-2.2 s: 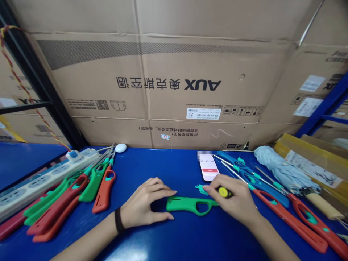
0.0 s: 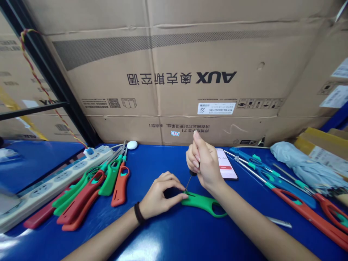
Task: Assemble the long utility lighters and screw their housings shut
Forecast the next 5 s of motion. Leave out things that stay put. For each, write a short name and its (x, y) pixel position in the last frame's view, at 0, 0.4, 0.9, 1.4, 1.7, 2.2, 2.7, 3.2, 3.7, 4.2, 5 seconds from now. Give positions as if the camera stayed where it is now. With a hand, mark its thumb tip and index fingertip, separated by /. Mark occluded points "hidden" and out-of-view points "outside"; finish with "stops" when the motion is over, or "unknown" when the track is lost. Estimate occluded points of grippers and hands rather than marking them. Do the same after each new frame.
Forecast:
black and yellow screwdriver: (194, 168) (199, 163) (205, 161) (204, 161) (204, 163) (200, 165) (198, 166) (196, 166) (197, 166) (198, 168) (195, 179)
green utility lighter: (212, 206) (214, 206) (214, 205) (213, 204) (213, 204) (210, 204) (210, 205) (210, 204) (209, 204) (209, 204) (226, 223)
left hand: (188, 195)/(186, 193) (187, 195)/(190, 196) (186, 197)/(191, 198) (187, 214)/(190, 204) (183, 204)/(192, 197) (183, 202)/(191, 192) (183, 203)/(190, 192) (184, 202)/(190, 192) (184, 202)/(190, 190) (184, 203)/(189, 190) (187, 211)/(193, 207)
right hand: (195, 132)/(200, 160) (201, 125)/(208, 155) (206, 123)/(211, 153) (206, 124)/(210, 154) (204, 124)/(209, 155) (188, 139)/(199, 164) (186, 140)/(196, 165) (182, 144)/(194, 166) (184, 142)/(195, 166) (187, 145)/(194, 168) (197, 184)/(192, 175)

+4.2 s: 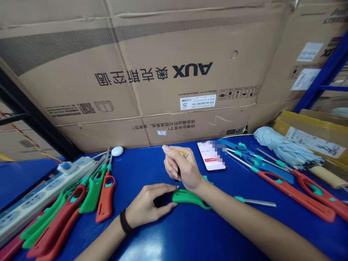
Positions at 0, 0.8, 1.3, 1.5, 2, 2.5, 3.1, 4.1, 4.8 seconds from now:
black and yellow screwdriver: (179, 168) (175, 182) (182, 180) (185, 178) (185, 182) (191, 181) (186, 179) (188, 181) (189, 183)
green utility lighter: (200, 200) (217, 216) (216, 209) stops
left hand: (175, 204)/(179, 190) (178, 212)/(184, 207) (183, 212)/(187, 200) (184, 213)/(188, 202) stops
right hand: (166, 146)/(177, 169) (176, 188)/(173, 178) (185, 170)/(175, 173) (180, 179)/(180, 171) (190, 173)/(179, 174) (187, 180)/(185, 170) (185, 185)/(183, 175) (189, 174)/(177, 172) (191, 175)/(177, 171)

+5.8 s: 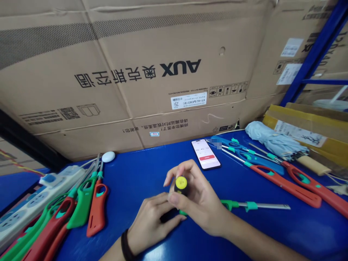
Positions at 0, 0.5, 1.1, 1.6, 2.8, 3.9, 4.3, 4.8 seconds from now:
black and yellow screwdriver: (181, 188) (177, 187) (178, 190) (176, 191) (178, 197) (172, 192) (179, 186) (231, 162)
green utility lighter: (213, 207) (213, 207) (212, 207) (212, 207) (215, 206) (211, 204) (210, 203) (190, 202)
left hand: (183, 214)/(184, 209) (184, 216)/(185, 206) (184, 215)/(184, 207) (183, 216)/(185, 207) (184, 214)/(181, 209) (178, 214)/(181, 203) (176, 215)/(181, 203) (172, 207)/(176, 191)
right hand: (175, 193)/(174, 178) (179, 179)/(166, 182) (178, 188)/(170, 182) (175, 188)/(171, 186) (174, 195)/(175, 187) (167, 192)/(164, 185) (174, 178)/(174, 182) (216, 160)/(223, 165)

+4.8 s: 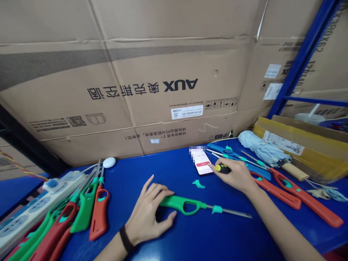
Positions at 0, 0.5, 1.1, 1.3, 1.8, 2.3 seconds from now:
black and yellow screwdriver: (224, 169) (218, 188) (207, 196) (205, 197) (208, 192) (209, 195)
green utility lighter: (188, 206) (186, 203) (179, 207) (178, 207) (180, 207) (182, 210)
left hand: (171, 212)/(175, 196) (177, 212)/(174, 199) (177, 221)/(173, 200) stops
right hand: (211, 166)/(218, 171) (212, 206)/(215, 198) (196, 209)/(198, 202) (195, 207)/(197, 203) (198, 207)/(197, 199) (199, 211)/(199, 208)

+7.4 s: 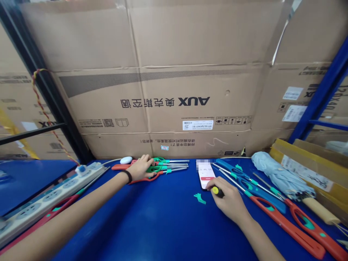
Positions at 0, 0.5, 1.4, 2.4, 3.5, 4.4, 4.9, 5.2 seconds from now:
black and yellow screwdriver: (219, 192) (220, 196) (215, 200) (215, 198) (213, 177) (183, 195) (173, 205) (175, 202)
green utility lighter: hidden (158, 183) (144, 183) (147, 183) (212, 224) (209, 230) (211, 235) (212, 236)
left hand: (155, 172)/(153, 167) (156, 179)/(156, 184) (140, 182)/(139, 184) (139, 193)/(130, 186) (183, 226)/(187, 224) (185, 242)/(183, 219) (182, 240)/(185, 217) (182, 237)/(182, 220)
right hand: (214, 189)/(208, 191) (213, 188)/(204, 186) (210, 193)/(201, 192) (209, 191)/(201, 191) (221, 168)/(208, 166) (187, 187)/(175, 185) (177, 202)/(167, 201) (175, 204)/(175, 197)

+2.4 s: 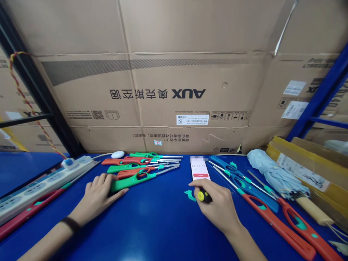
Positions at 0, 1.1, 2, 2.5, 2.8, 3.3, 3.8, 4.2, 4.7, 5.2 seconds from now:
black and yellow screwdriver: (204, 196) (200, 175) (167, 193) (155, 204) (156, 201) (161, 203) (170, 199) (160, 201) (165, 192) (163, 192)
green utility lighter: (138, 179) (200, 223) (196, 230) (198, 235) (198, 236) (195, 226) (197, 232) (194, 223) stops
left hand: (128, 189)/(119, 182) (170, 225)/(174, 222) (170, 241)/(170, 217) (167, 238)/(173, 215) (168, 236)/(170, 218) (167, 232)/(170, 215) (169, 237)/(166, 224) (166, 226)/(163, 221) (168, 229)/(164, 216) (168, 230)/(165, 214)
right hand: (199, 189)/(190, 188) (209, 165)/(195, 162) (172, 185)/(161, 182) (159, 200)/(149, 199) (156, 203)/(157, 195) (154, 215)/(160, 200) (179, 187)/(164, 202) (166, 176)/(155, 201) (173, 167)/(161, 188) (170, 171)/(160, 189)

